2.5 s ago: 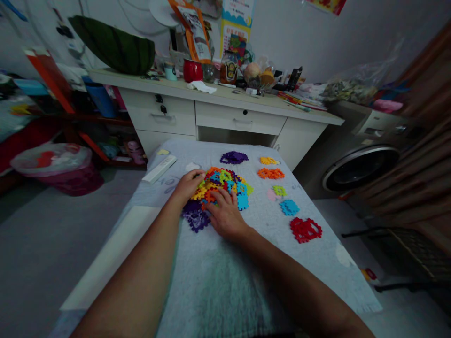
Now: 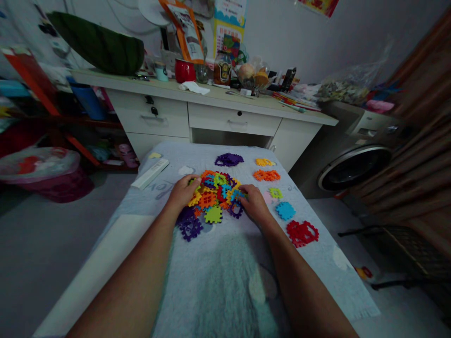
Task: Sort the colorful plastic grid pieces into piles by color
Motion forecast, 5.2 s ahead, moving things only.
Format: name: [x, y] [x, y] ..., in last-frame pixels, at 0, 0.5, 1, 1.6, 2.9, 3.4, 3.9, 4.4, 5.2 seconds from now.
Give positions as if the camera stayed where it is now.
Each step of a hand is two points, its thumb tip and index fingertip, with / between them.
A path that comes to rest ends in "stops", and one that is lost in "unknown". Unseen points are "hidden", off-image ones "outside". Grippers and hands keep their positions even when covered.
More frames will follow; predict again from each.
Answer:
blue open grid piece: [237, 195] [237, 194] [267, 189] [286, 208] stops
purple square frame piece: [236, 209] [236, 209] [236, 209] [236, 209] [240, 173] [231, 162] [231, 159] [231, 159] hidden
right hand: [241, 198]/[238, 190] [242, 199]/[240, 189] [270, 191]/[268, 182] [295, 208]/[291, 202] [244, 176]/[245, 178] [230, 165]/[236, 162] [222, 171]/[219, 174] [228, 179]/[220, 174] [231, 178]/[228, 176]

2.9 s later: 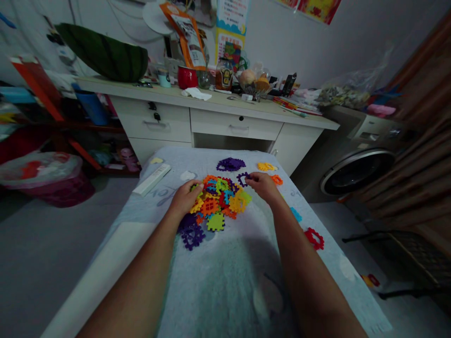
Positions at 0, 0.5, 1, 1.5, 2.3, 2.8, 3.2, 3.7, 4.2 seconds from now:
purple square frame piece: [243, 179] [234, 167] [233, 164] [233, 164] hidden hidden hidden hidden hidden
red grid piece: hidden hidden hidden [227, 183] [230, 183] [249, 183] [291, 215] [318, 237] [305, 242]
left hand: [202, 185]/[203, 185] [204, 186]/[204, 185] [207, 189]/[206, 186] [209, 191]/[209, 186] stops
right hand: [246, 182]/[248, 184] [232, 169]/[238, 167] [224, 176]/[221, 179] [230, 184]/[222, 180] [234, 184]/[230, 182] [253, 184]/[250, 178] [291, 210]/[287, 210] [315, 231]/[311, 232] [296, 238]/[295, 231]

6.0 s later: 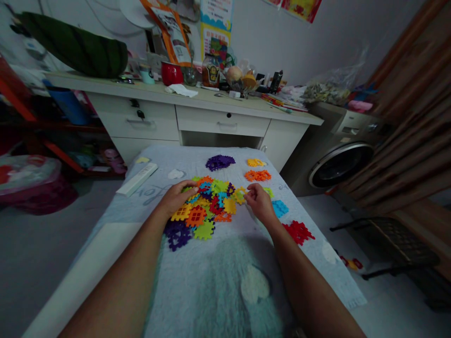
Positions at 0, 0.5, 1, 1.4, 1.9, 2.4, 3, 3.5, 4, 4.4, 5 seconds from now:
yellow open grid piece: [240, 195] [255, 165] stops
small purple triangle piece: [230, 189] [230, 189] [230, 189] [230, 189] [230, 189] [231, 189] [230, 169] [226, 168] stops
lime green grid piece: [221, 186] [221, 186] [221, 186] [221, 186] [221, 186] [221, 186] [221, 186] [221, 186] [221, 186] [219, 186] [243, 178]
right hand: [246, 195]/[246, 191] [258, 167]/[261, 164] [255, 161]/[258, 158] [254, 159]/[256, 156] [235, 174]/[234, 173] [233, 189]/[231, 185] [233, 168]/[236, 166] [230, 167]/[232, 162] [225, 178]/[223, 177] [224, 186]/[220, 182] [246, 174]/[244, 173]

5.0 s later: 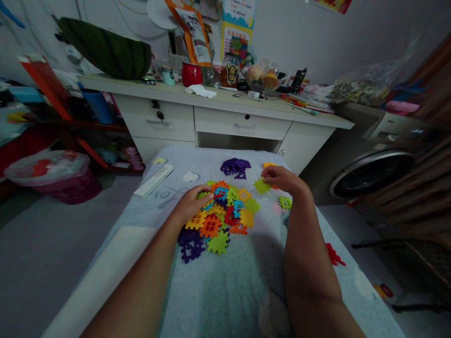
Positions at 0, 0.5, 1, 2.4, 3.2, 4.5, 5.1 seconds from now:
lime green grid piece: [261, 186] [286, 200] [288, 203] stops
blue window grid piece: [237, 208] [237, 208] [237, 208] [254, 204] [309, 219] [312, 230] [312, 230]
solid lime green square piece: [252, 206] [252, 206] [252, 206] [252, 206] [252, 206] [254, 208] [293, 194]
right hand: [265, 182]/[263, 180] [292, 195]/[288, 193] [293, 193]/[290, 190] [259, 199]/[256, 197] [317, 217]/[311, 214] [254, 217]/[251, 202] [290, 197]/[295, 186]

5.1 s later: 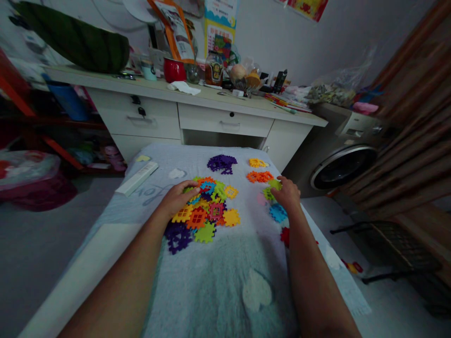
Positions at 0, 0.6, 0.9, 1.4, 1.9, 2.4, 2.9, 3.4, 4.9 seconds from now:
yellow square frame piece: [230, 192] [230, 192] [230, 192] [230, 193] [236, 196] [236, 196] [238, 189] [254, 161] [254, 161]
right hand: [272, 189]/[277, 179] [273, 189]/[274, 184] [242, 195]/[240, 189] [232, 199]/[230, 194] [244, 190]/[239, 190] [241, 206]/[239, 189] [242, 196]/[241, 187] [257, 164]/[258, 162] [235, 227]/[230, 211]

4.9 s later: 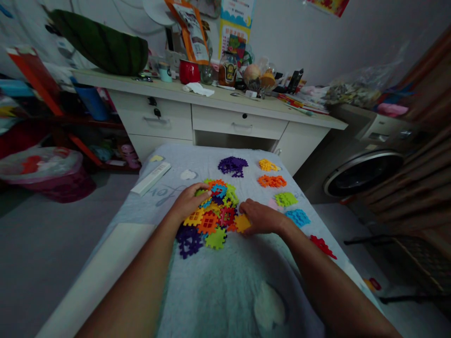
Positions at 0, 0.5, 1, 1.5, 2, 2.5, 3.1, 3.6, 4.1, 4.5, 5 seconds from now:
solid yellow square piece: [242, 223] [249, 206] [250, 203] [266, 166] stops
orange window grid piece: [218, 184] [218, 184] [218, 184] [218, 184] [218, 184] [218, 184] [218, 184] [219, 183] [230, 183] [233, 181] [271, 181]
right hand: [246, 234]/[241, 216] [251, 206]/[252, 214] [252, 211]/[252, 197] [267, 175]/[269, 170] [275, 164]/[278, 167] [272, 160]/[270, 161] [225, 184]/[218, 177] [228, 184]/[222, 179] [238, 180]/[231, 177] [240, 179]/[236, 177] [278, 170]/[273, 168]

